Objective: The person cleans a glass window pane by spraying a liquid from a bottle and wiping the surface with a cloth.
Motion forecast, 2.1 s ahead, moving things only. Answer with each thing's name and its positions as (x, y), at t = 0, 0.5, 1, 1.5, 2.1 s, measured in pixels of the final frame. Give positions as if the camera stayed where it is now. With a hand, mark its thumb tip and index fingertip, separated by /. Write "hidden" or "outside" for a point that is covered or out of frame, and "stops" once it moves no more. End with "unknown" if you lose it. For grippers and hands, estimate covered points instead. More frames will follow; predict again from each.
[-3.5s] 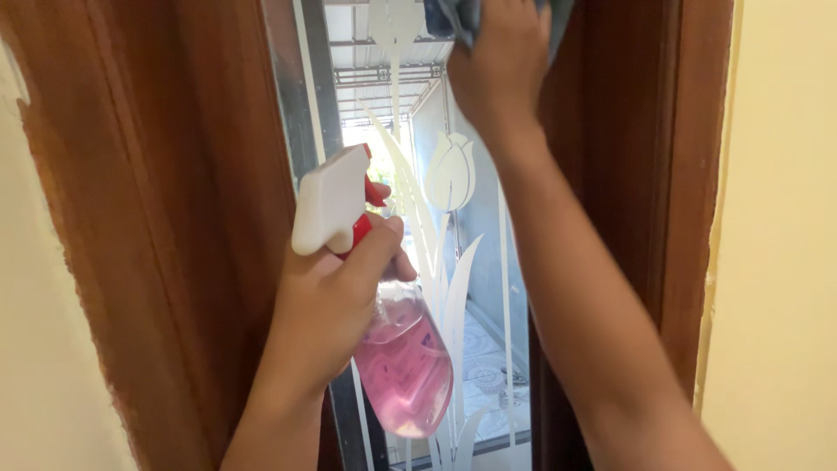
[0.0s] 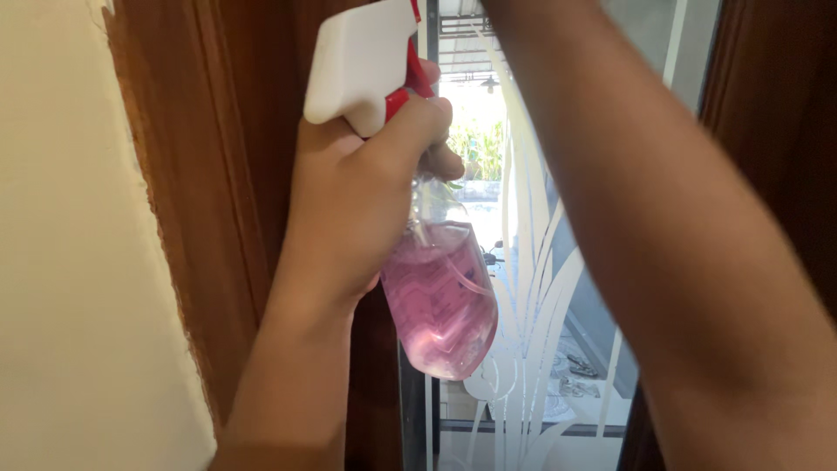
spray bottle with pink liquid: (418, 216) (403, 195) (417, 189) (422, 115) outside
left hand: (437, 112)/(428, 69) (413, 89)/(409, 56) (431, 68)/(426, 35) outside outside

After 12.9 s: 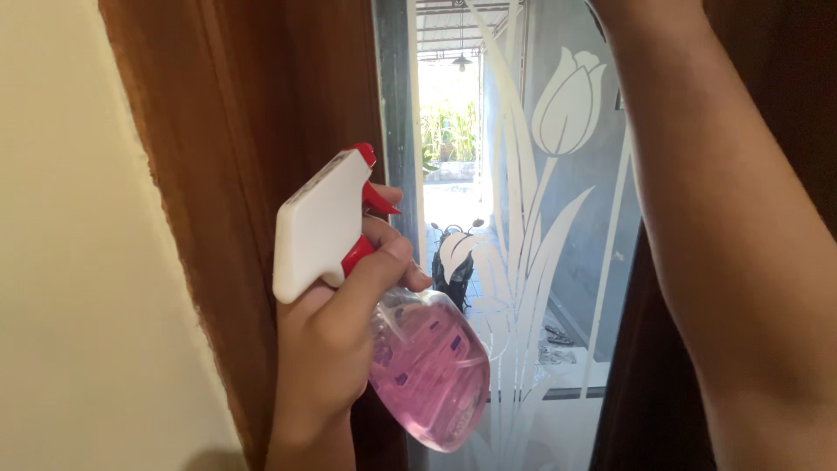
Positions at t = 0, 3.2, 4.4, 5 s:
spray bottle with pink liquid: (392, 314) (497, 367) (457, 418) (446, 432)
blue cleaning cloth: hidden hidden (503, 138) (662, 121)
left hand: (395, 249)/(385, 195) (499, 308)/(485, 257) (447, 368)/(432, 315) (442, 384)/(426, 331)

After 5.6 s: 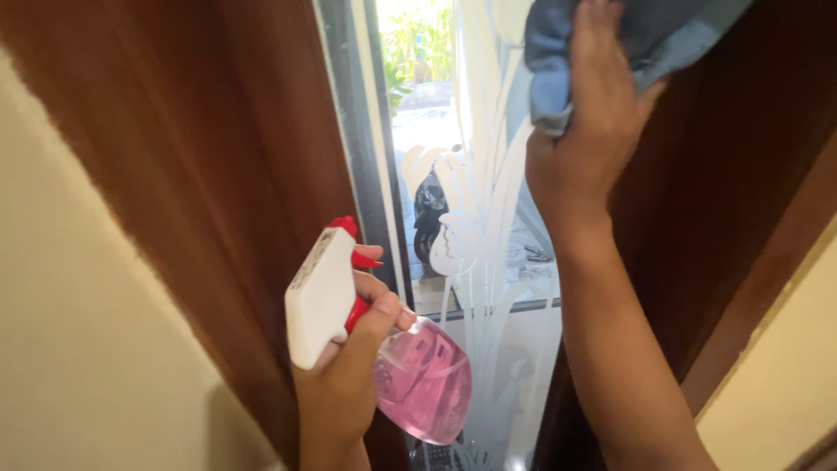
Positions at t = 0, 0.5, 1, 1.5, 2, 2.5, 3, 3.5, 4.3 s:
spray bottle with pink liquid: (392, 340) (369, 398) (379, 405) (376, 404) (405, 391) (385, 427) outside outside outside
blue cleaning cloth: (615, 39) (429, 159) (528, 127) (549, 238) (471, 156) (416, 353) (392, 437) outside outside
left hand: (385, 304)/(367, 255) (375, 367)/(371, 333) (392, 391)/(382, 346) (391, 392)/(379, 348) (416, 385)/(409, 343) (403, 403)/(359, 352) outside/(352, 452) outside outside
right hand: (553, 77)/(567, 5) (410, 238)/(387, 190) (456, 171)/(471, 105) (457, 263)/(481, 223) (396, 228)/(386, 169) (453, 336)/(419, 327) (409, 404)/(386, 411) (372, 439)/(373, 381) outside

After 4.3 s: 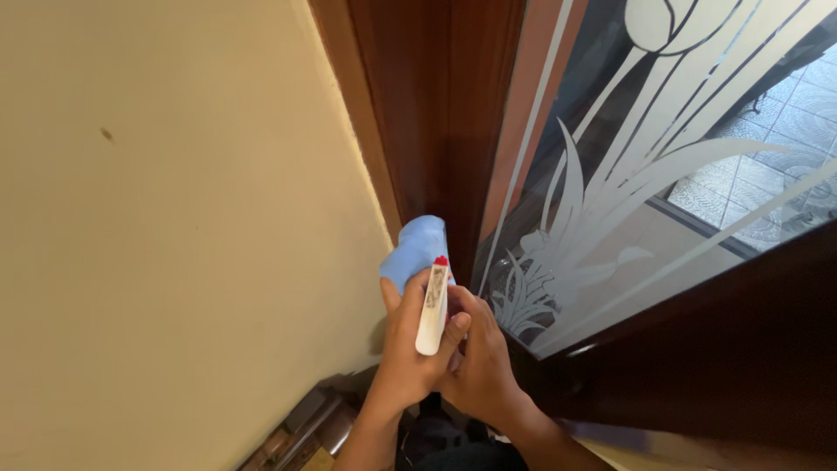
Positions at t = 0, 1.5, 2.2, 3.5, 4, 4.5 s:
spray bottle with pink liquid: (434, 321) (481, 337) (471, 350) (496, 347) (519, 335) (595, 344)
blue cleaning cloth: (417, 251) (388, 295) (395, 301) (416, 304) (411, 265) (503, 113)
left hand: (468, 316)/(443, 271) (347, 297)/(372, 276) (368, 300)/(387, 282) (387, 301)/(408, 281) (381, 263)/(374, 237) (468, 86)/(484, 47)
right hand: (426, 346)/(450, 286) (457, 320)/(460, 307) (434, 327)/(431, 324) (474, 320)/(474, 307) (521, 309)/(518, 292) (613, 317)/(609, 291)

